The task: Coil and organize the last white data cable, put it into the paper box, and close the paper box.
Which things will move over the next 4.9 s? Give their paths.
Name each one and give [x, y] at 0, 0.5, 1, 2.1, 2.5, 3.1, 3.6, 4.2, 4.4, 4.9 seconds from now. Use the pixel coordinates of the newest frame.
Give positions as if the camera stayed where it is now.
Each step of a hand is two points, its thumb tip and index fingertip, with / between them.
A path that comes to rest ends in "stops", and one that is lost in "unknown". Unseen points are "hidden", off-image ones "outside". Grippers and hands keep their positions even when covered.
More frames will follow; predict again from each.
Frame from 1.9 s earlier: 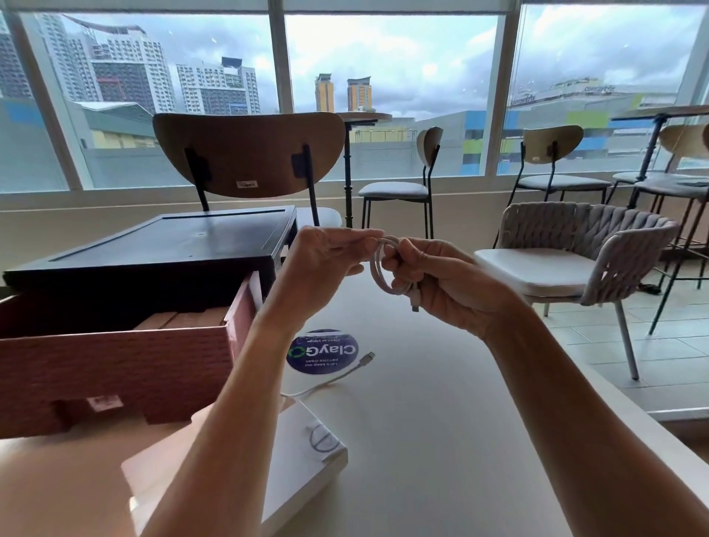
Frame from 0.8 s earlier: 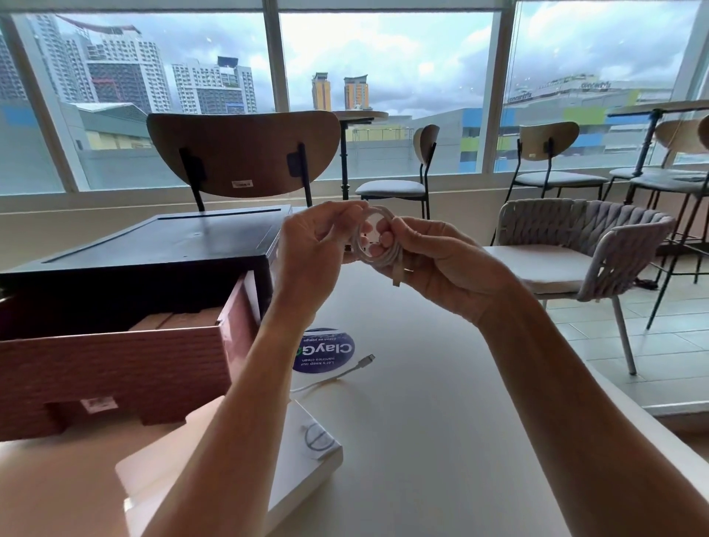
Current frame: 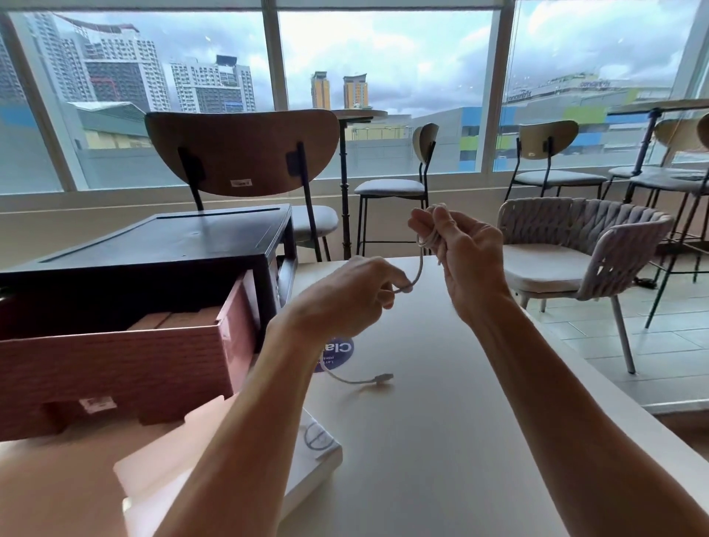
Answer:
white data cable: [429, 238] [391, 260] [375, 266] [369, 262] [381, 258] [422, 214] [413, 218] [381, 249] stops
left hand: [379, 290]/[410, 280] [384, 234]/[378, 239] [361, 226]/[358, 234] [357, 230]/[365, 232] [354, 226]/[370, 229] [356, 286]/[367, 300] [357, 271]/[358, 269] [338, 232]/[312, 192] [351, 224]/[346, 192] [359, 249]/[366, 233]
right hand: [438, 214]/[425, 211] [391, 243]/[375, 260] [386, 254]/[369, 279] [383, 248]/[382, 249] [400, 247]/[395, 246] [444, 212]/[435, 209] [433, 218]/[424, 216] [401, 243]/[390, 242] [398, 247]/[382, 244] [398, 243]/[384, 239]

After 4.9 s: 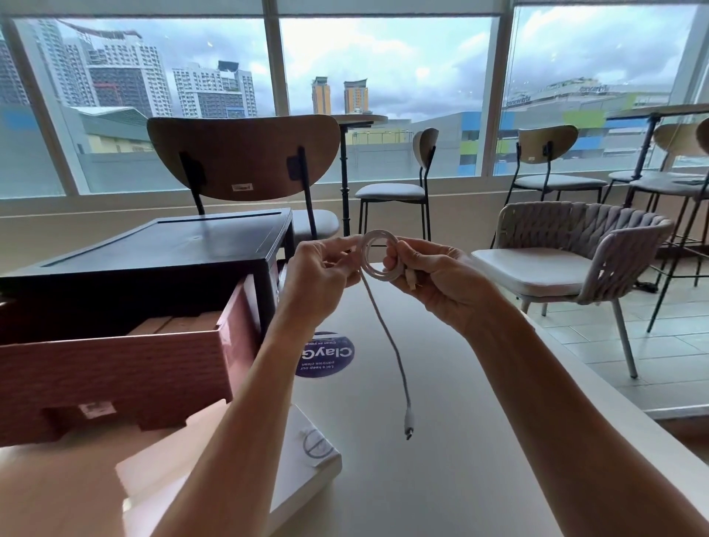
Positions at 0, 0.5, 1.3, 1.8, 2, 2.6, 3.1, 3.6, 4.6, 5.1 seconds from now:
white data cable: [381, 256] [376, 254] [369, 249] [367, 256] [365, 256] [381, 245] [428, 233] [394, 253] [375, 268] [372, 270]
left hand: [359, 253]/[366, 238] [356, 248]/[372, 240] [354, 244]/[358, 233] [350, 250]/[357, 239] [350, 251]/[358, 239] [364, 259]/[379, 251] [408, 330]/[407, 293] [353, 202]/[359, 184] [358, 255]/[360, 246] [359, 255]/[368, 238]
right hand: [398, 248]/[384, 243] [394, 247]/[379, 243] [389, 247]/[380, 247] [390, 254]/[386, 246] [385, 254]/[382, 249] [397, 241]/[382, 235] [439, 231]/[435, 228] [409, 251]/[398, 245] [394, 260]/[373, 259] [388, 257]/[372, 262]

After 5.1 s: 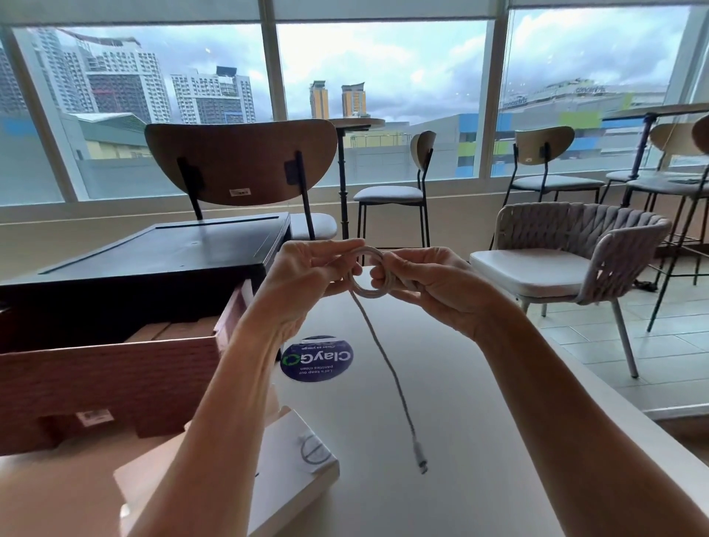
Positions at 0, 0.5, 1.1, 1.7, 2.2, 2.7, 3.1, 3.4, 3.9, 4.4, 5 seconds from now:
white data cable: [369, 273] [330, 251] [330, 257] [367, 286] [380, 294] [382, 296] [387, 294] [381, 299] [394, 299] [389, 268] [370, 274]
left hand: [356, 259]/[365, 242] [311, 242]/[312, 226] [312, 247]/[317, 230] [349, 269]/[361, 257] [360, 276]/[374, 263] [362, 276]/[360, 265] [395, 279]/[375, 282] [374, 291]/[372, 286] [340, 267]/[341, 262] [308, 246]/[317, 238] [338, 241]/[337, 235]
right hand: [385, 260]/[369, 266] [399, 336]/[381, 319] [388, 324]/[369, 313] [416, 263]/[393, 260] [404, 278]/[384, 277] [386, 284]/[375, 281] [391, 281]/[382, 277] [389, 294]/[385, 294] [396, 289]/[393, 296] [400, 276]/[385, 255] [380, 278]/[365, 263]

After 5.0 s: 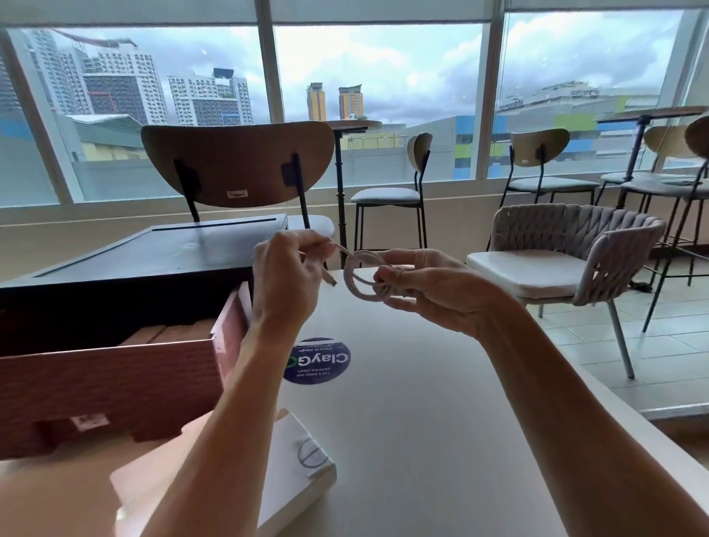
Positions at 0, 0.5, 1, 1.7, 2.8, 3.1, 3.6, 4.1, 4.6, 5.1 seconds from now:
white data cable: [367, 276] [364, 272] [361, 263] [364, 272] [350, 260] [361, 260] [359, 269] [317, 332] [294, 409] [367, 427]
white paper box: [268, 479] [268, 479] [268, 479] [268, 479] [268, 479] [268, 479] [268, 479] [268, 479] [268, 479] [295, 440]
left hand: [335, 243]/[334, 237] [337, 253]/[341, 245] [341, 257]/[351, 252] [359, 281]/[359, 255] [345, 268]/[335, 248] [359, 258]/[350, 242] [345, 260]/[350, 246] [304, 328]/[301, 309] [165, 521]/[124, 503] outside/[217, 449]
right hand: [378, 279]/[362, 265] [378, 287]/[362, 258] [378, 270]/[373, 252] [373, 273]/[362, 255] [371, 260]/[365, 259] [376, 255]/[377, 260] [371, 265]/[371, 262] [335, 327]/[332, 317] [302, 410]/[312, 403] [391, 431]/[391, 421]

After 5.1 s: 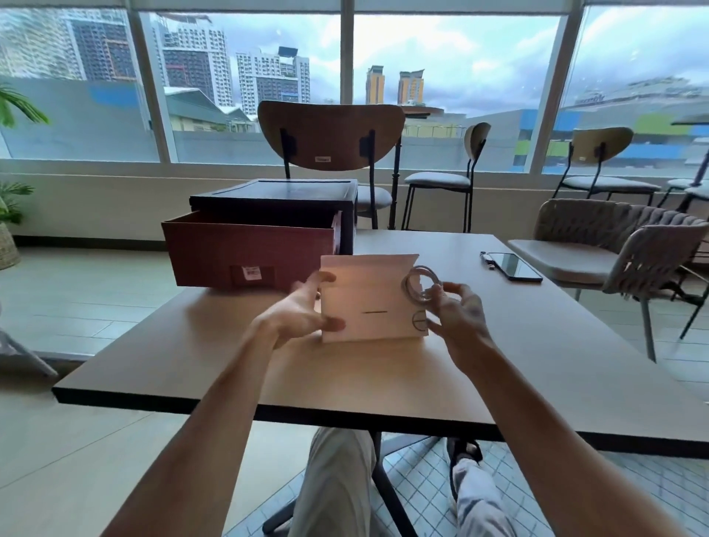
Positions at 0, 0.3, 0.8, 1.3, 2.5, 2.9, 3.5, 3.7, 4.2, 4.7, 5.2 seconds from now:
white data cable: [421, 286] [436, 265] [399, 274] hidden hidden hidden hidden hidden hidden hidden hidden
white paper box: [372, 301] [400, 295] [406, 297] [404, 293] [416, 280] [418, 278] [415, 277] [411, 266] [414, 262] stops
left hand: [344, 330]/[339, 282] [367, 320]/[366, 255] [374, 312]/[378, 251] [371, 311]/[372, 251] [392, 271]/[376, 260] [401, 260]/[391, 245] [405, 263]/[388, 253] [397, 258]/[378, 250] [412, 258]/[393, 250] [409, 256]/[397, 243] [408, 254]/[403, 234]
right hand: [436, 287]/[436, 285] [446, 269]/[452, 262] [408, 274]/[418, 268] [407, 298]/[402, 273] [465, 264]/[456, 265] [472, 252]/[450, 249] [445, 249]/[443, 252] [440, 251]/[453, 248] [426, 252]/[452, 237] [428, 251]/[453, 236] [431, 253]/[465, 243]

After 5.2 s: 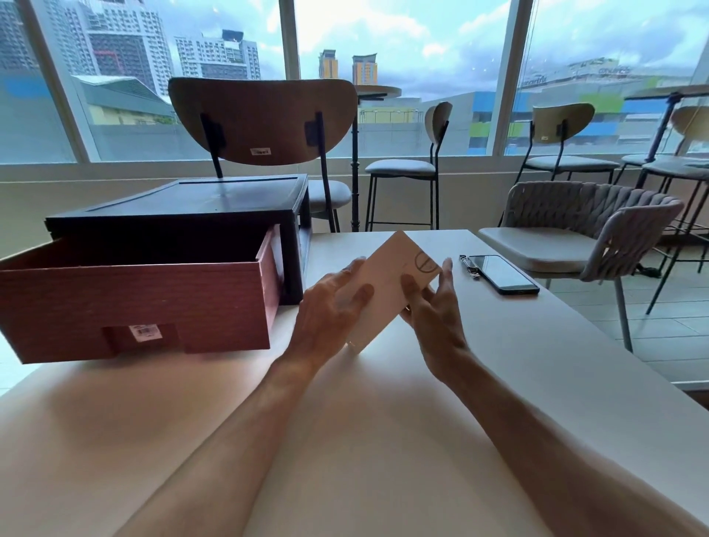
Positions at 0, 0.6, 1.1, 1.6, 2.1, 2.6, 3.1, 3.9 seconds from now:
white paper box: [384, 288] [389, 289] [170, 222] [93, 242] [115, 269] hidden hidden hidden
reddish-brown plastic drawer: [137, 301] [137, 301] [137, 301] [137, 301] [137, 301] [135, 306] [162, 286] [188, 259]
left hand: [371, 284]/[363, 254] [366, 278]/[378, 248] [138, 205]/[160, 196] [60, 213]/[88, 228] [68, 246]/[110, 243] [110, 285]/[123, 224] [141, 266]/[113, 203] [171, 244]/[135, 215]
right hand: [403, 277]/[446, 257] [424, 271]/[407, 249] [227, 197]/[206, 218] [120, 219]/[122, 255] [138, 235]/[138, 244] [189, 223]/[219, 202] [189, 257]/[223, 203] [230, 238]/[241, 210]

